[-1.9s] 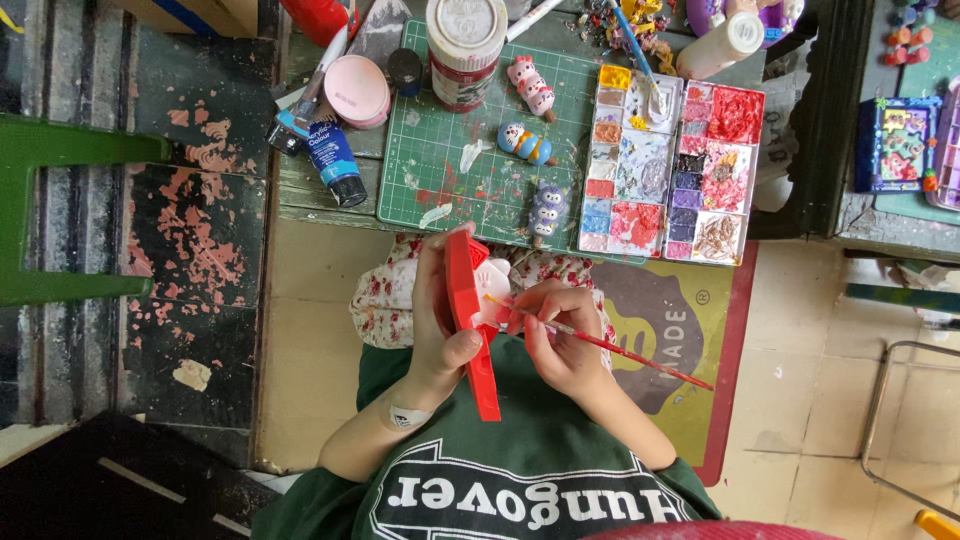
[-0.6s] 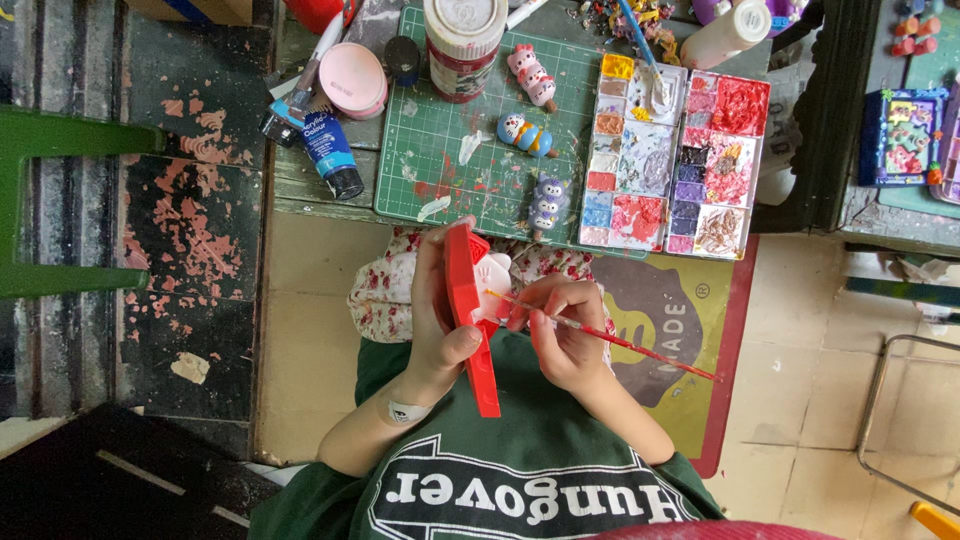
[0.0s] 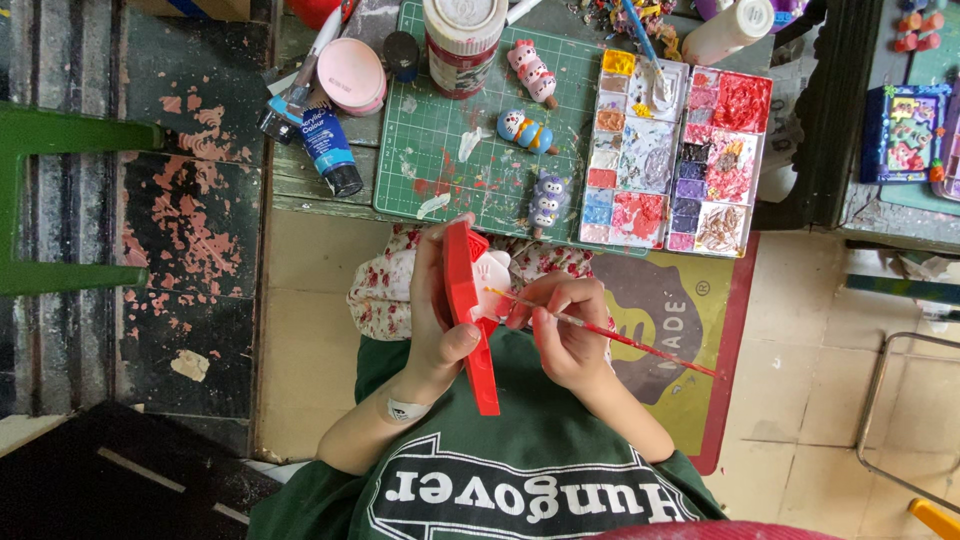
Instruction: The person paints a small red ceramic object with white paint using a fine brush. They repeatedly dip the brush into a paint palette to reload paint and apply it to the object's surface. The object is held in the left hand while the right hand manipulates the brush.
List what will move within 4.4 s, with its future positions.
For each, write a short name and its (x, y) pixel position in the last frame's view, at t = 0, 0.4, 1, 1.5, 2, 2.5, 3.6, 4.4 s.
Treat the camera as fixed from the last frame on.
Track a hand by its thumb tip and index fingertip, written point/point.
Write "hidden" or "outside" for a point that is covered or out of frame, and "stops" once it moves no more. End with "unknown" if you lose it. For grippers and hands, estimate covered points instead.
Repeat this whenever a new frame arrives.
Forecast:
red ceramic tray with white cat figure: (474, 310) (471, 308) (453, 284) (425, 268) (428, 268) (429, 269) (459, 280) (480, 313)
fine red-handled paintbrush: (603, 332) (624, 319) (680, 262) (717, 103) (723, 114) (712, 125) (721, 255) (608, 356)
left hand: (472, 332)/(464, 223) (469, 325)/(458, 220) (413, 272)/(434, 217) (379, 258)/(414, 215) (382, 259)/(418, 215) (386, 261)/(419, 219) (425, 278)/(438, 209) (475, 340)/(470, 233)
right hand: (538, 307)/(555, 304) (563, 297)/(580, 296) (644, 238)/(646, 232) (674, 66)/(678, 74) (676, 89)/(687, 94) (664, 104)/(676, 101) (668, 192)/(686, 192) (529, 314)/(550, 311)

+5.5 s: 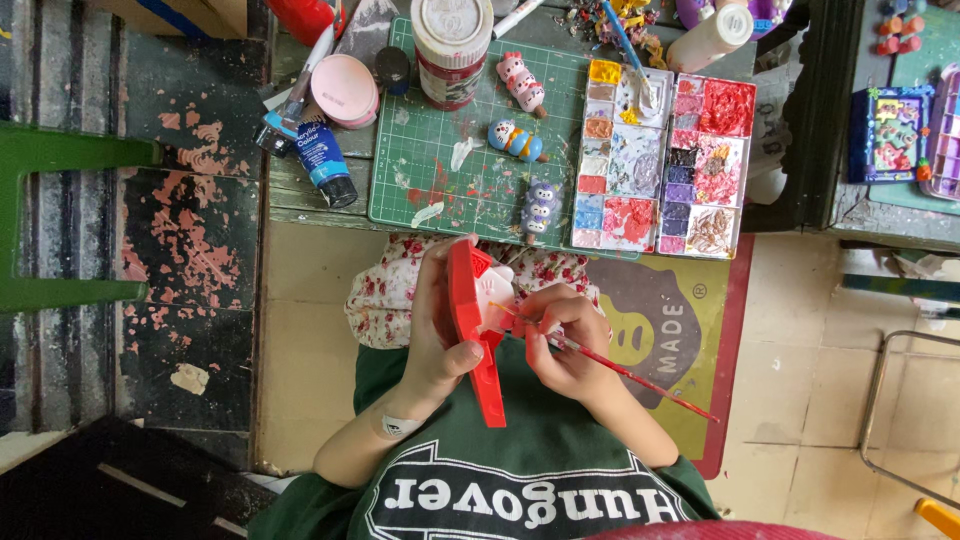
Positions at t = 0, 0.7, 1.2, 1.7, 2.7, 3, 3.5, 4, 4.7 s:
red ceramic tray with white cat figure: (477, 324) (479, 323) (470, 311) (409, 257) (509, 286) (507, 308) (519, 320) stops
fine red-handled paintbrush: (606, 361) (604, 359) (665, 343) (699, 111) (652, 286) (636, 316) (636, 306) stops
left hand: (474, 352)/(466, 241) (479, 351)/(468, 238) (455, 336)/(449, 232) (346, 253)/(390, 221) (511, 324)/(443, 240) (543, 363)/(462, 282) (561, 375)/(475, 302) stops
right hand: (528, 323)/(544, 321) (528, 321)/(544, 318) (585, 300)/(608, 300) (647, 108)/(652, 110) (589, 268)/(602, 271) (566, 296)/(585, 296) (569, 291)/(589, 293) stops

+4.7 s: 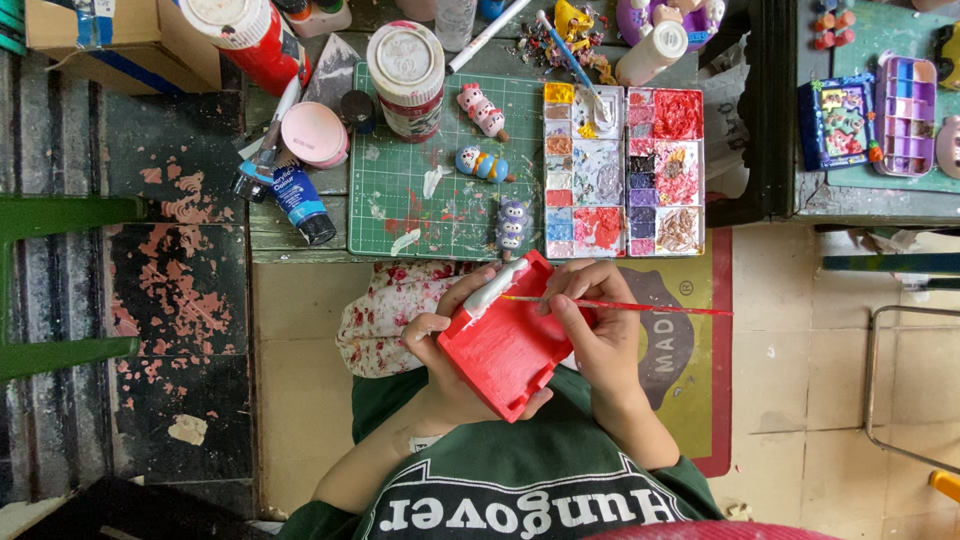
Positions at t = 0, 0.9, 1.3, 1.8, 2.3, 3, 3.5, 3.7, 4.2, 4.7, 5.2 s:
red ceramic tray with white cat figure: (506, 336) (505, 337) (506, 337) (505, 339) (507, 338) (507, 338) (504, 336) (501, 327) (496, 340) (479, 340) (475, 324)
fine red-handled paintbrush: (617, 306) (616, 304) (616, 304) (615, 305) (615, 302) (617, 300) (624, 300) (627, 295) (653, 278) (587, 214) (568, 208)
left hand: (554, 392)/(462, 323) (552, 391)/(460, 322) (554, 394)/(460, 324) (553, 393)/(463, 327) (557, 388)/(464, 323) (557, 388)/(463, 323) (546, 389)/(453, 314) (519, 385)/(440, 291) (490, 399)/(445, 284) (452, 330)/(473, 253) (452, 285)/(480, 244)
right hand: (555, 299)/(574, 297) (553, 297)/(573, 297) (553, 298)/(572, 296) (554, 299)/(571, 296) (558, 297)/(574, 295) (558, 295)/(575, 293) (569, 293)/(584, 292) (573, 289)/(589, 288) (597, 275)/(600, 278) (526, 270)/(531, 284) (508, 263)/(519, 270)

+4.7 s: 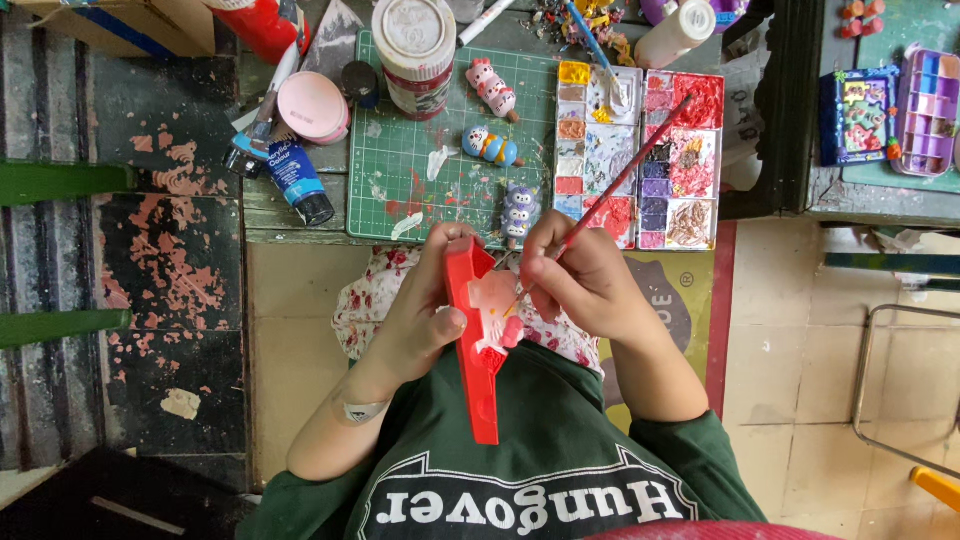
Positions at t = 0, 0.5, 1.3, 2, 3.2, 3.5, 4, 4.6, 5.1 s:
red ceramic tray with white cat figure: (480, 330) (477, 313) (482, 316) (482, 316) (470, 320) (473, 336) (474, 340) (475, 326) (502, 324)
fine red-handled paintbrush: (597, 204) (577, 197) (581, 200) (586, 199) (646, 262) (620, 308) (656, 295) (638, 323) (616, 317)
left hand: (454, 320)/(476, 239) (455, 273)/(484, 230) (463, 272)/(486, 233) (464, 273)/(486, 229) (470, 371)/(442, 230) (481, 404)/(438, 253) (482, 413)/(433, 265) (480, 395)/(403, 284) (540, 389)/(438, 316)
right hand: (531, 260)/(535, 274) (513, 251)/(523, 259) (517, 252)/(525, 261) (524, 244)/(529, 256) (611, 260)/(604, 262) (563, 304)/(570, 292) (612, 275)/(621, 268) (607, 307)/(613, 305) (556, 307)/(565, 304)

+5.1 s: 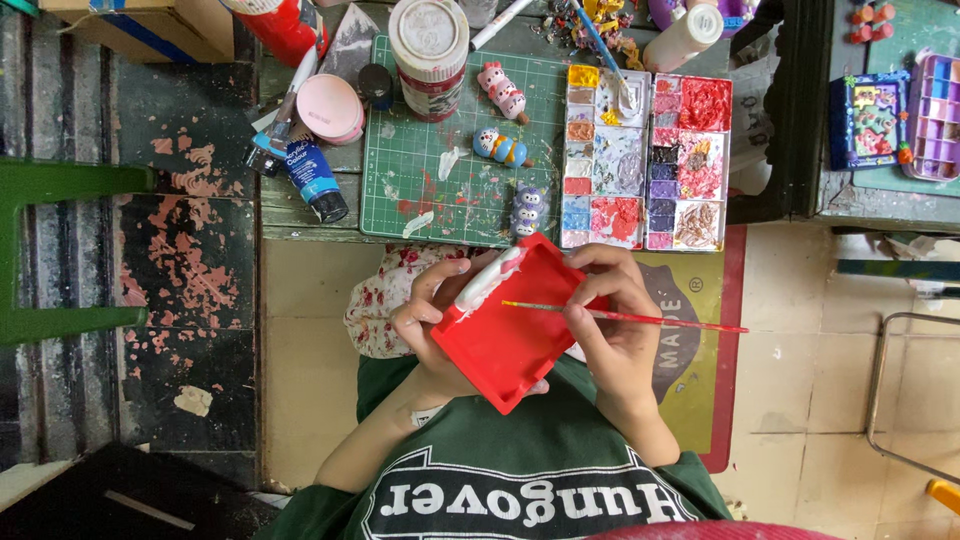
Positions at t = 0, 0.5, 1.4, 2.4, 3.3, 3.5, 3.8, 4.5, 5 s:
red ceramic tray with white cat figure: (510, 322) (511, 334) (513, 335) (514, 335) (508, 334) (495, 314) (480, 316) (434, 293) (418, 289)
fine red-handled paintbrush: (624, 316) (622, 320) (626, 319) (626, 316) (642, 312) (671, 300) (675, 292) (672, 74) (726, 116)
left hand: (547, 388)/(448, 313) (552, 398)/(452, 328) (555, 402)/(454, 331) (553, 402)/(456, 329) (531, 404)/(441, 305) (493, 379)/(433, 256) (458, 345)/(443, 239) (380, 259)/(464, 250) (361, 280)/(409, 252)
right hand: (564, 306)/(573, 303) (563, 309)/(573, 305) (567, 307)/(577, 304) (569, 304)/(579, 304) (592, 303)/(600, 301) (628, 282)/(633, 279) (624, 273)/(626, 265) (614, 67)/(628, 69) (658, 93)/(663, 100)

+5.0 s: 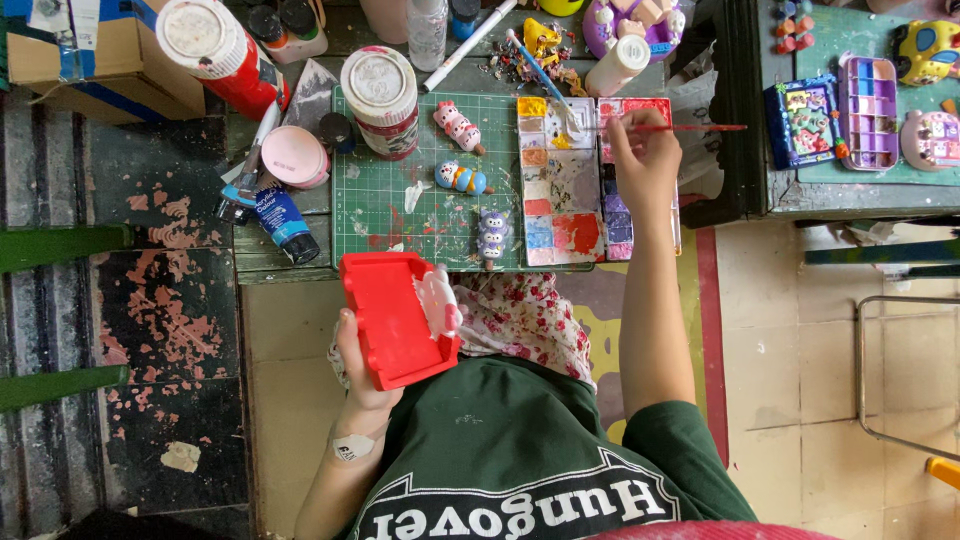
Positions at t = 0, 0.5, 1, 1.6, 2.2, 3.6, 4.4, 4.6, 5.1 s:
red ceramic tray with white cat figure: (399, 320) (389, 318) (404, 315) (436, 326) (441, 324) (441, 324) (440, 324) (441, 324) (433, 319)
fine red-handled paintbrush: (672, 129) (642, 139) (676, 172) (564, 262) (566, 263) (576, 271) (575, 270) (575, 270) (621, 254)
left hand: (341, 316)/(387, 284) (339, 322)/(396, 284) (374, 316)/(390, 252) (430, 317)/(409, 240) (438, 315)/(410, 240) (438, 315)/(412, 238) (437, 314)/(411, 237) (436, 316)/(411, 240) (421, 314)/(406, 242)
right hand: (608, 113)/(614, 119) (597, 130)/(605, 136) (628, 150)/(627, 157) (502, 283)/(503, 285) (496, 291)/(492, 288) (495, 293)/(493, 288) (493, 294)/(491, 289) (492, 295)/(490, 290) (582, 254)/(575, 252)

